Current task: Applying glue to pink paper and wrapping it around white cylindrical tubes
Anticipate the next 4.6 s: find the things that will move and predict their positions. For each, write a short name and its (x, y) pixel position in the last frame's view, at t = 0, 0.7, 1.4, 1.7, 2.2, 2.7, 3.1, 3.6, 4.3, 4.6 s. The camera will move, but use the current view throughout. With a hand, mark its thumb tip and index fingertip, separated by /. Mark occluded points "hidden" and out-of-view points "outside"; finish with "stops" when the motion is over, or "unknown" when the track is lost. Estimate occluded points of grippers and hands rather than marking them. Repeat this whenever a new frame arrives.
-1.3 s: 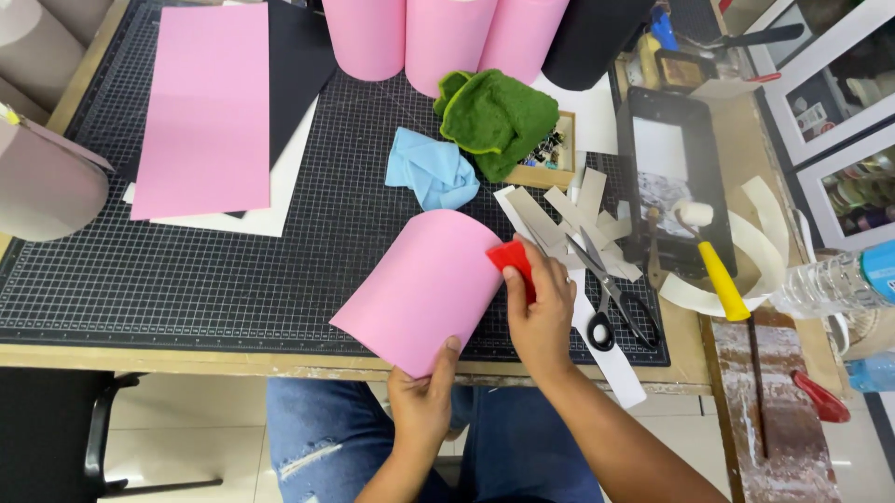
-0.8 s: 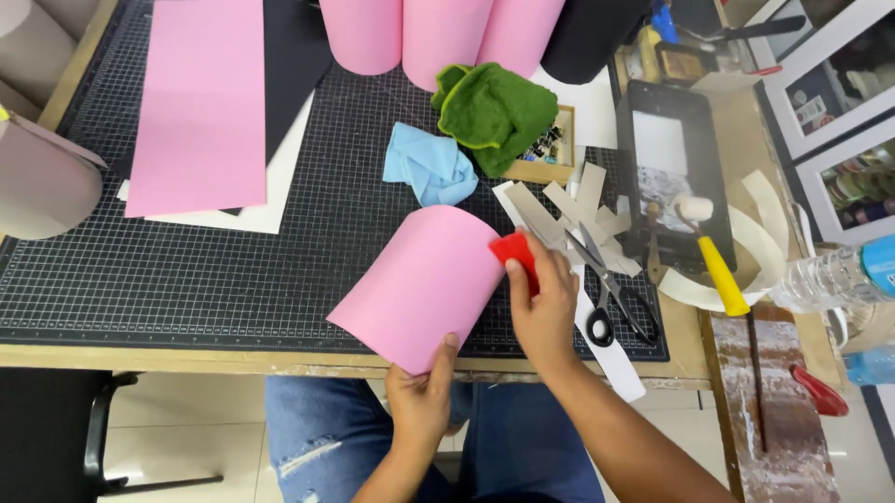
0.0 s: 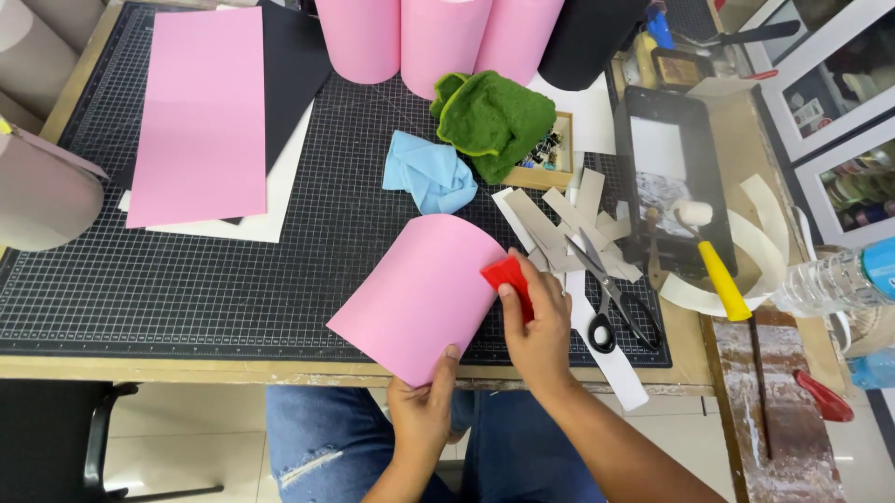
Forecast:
red plastic scraper: (506, 279) (514, 272) (533, 257) (503, 278) (496, 276) (492, 270) (491, 269) (495, 281) (489, 275) (492, 311)
left hand: (454, 349)/(453, 337) (454, 349)/(453, 333) (450, 348)/(444, 333) (437, 345)/(428, 327) (424, 341)/(417, 320) (420, 340)/(414, 320) (420, 339)/(414, 319) (416, 336)/(410, 316) (409, 328)/(401, 306) (412, 322)/(394, 307)
right hand: (507, 283)/(515, 249) (515, 279)/(527, 242) (529, 262)/(539, 231) (522, 284)/(509, 269) (518, 268)/(499, 263) (513, 265)/(496, 262) (508, 268)/(495, 264) (510, 276)/(496, 271) (509, 272)/(495, 268) (507, 312)/(487, 307)

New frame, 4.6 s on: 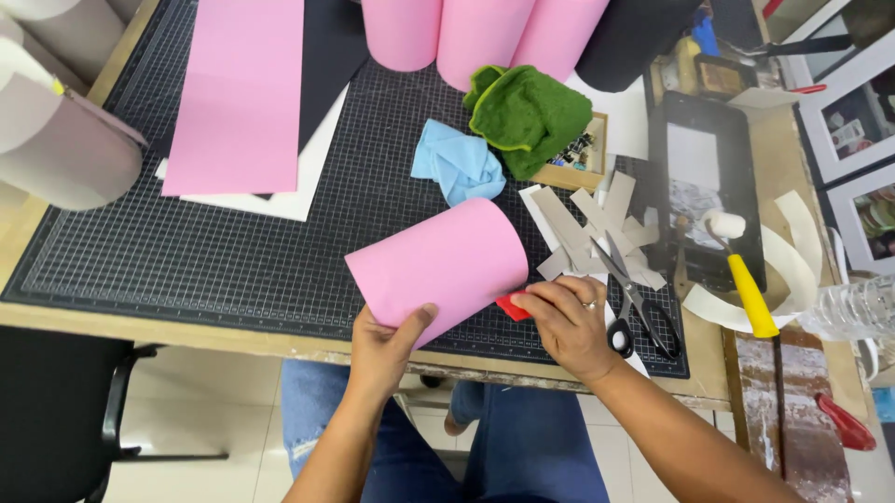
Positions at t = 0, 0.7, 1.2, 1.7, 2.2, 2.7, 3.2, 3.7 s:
pink paper-wrapped tube: (438, 270) (444, 272) (449, 271) (435, 270) (439, 267) (421, 267) (416, 262) (446, 252)
red plastic scraper: (515, 305) (452, 310) (440, 328) (484, 229) (499, 240) (541, 229) (507, 234) (553, 259)
left hand: (436, 309)/(418, 294) (445, 334)/(431, 316) (443, 340)/(430, 314) (443, 323)/(427, 301) (464, 326)/(451, 302) (405, 290)/(404, 288) (395, 279)/(397, 285) (424, 343)/(426, 325)
right hand: (530, 307)/(510, 301) (471, 309)/(452, 299) (461, 326)/(442, 312) (482, 239)/(481, 208) (492, 261)/(495, 236) (536, 236)/(549, 208) (498, 255)/(506, 231) (559, 267)/(562, 241)

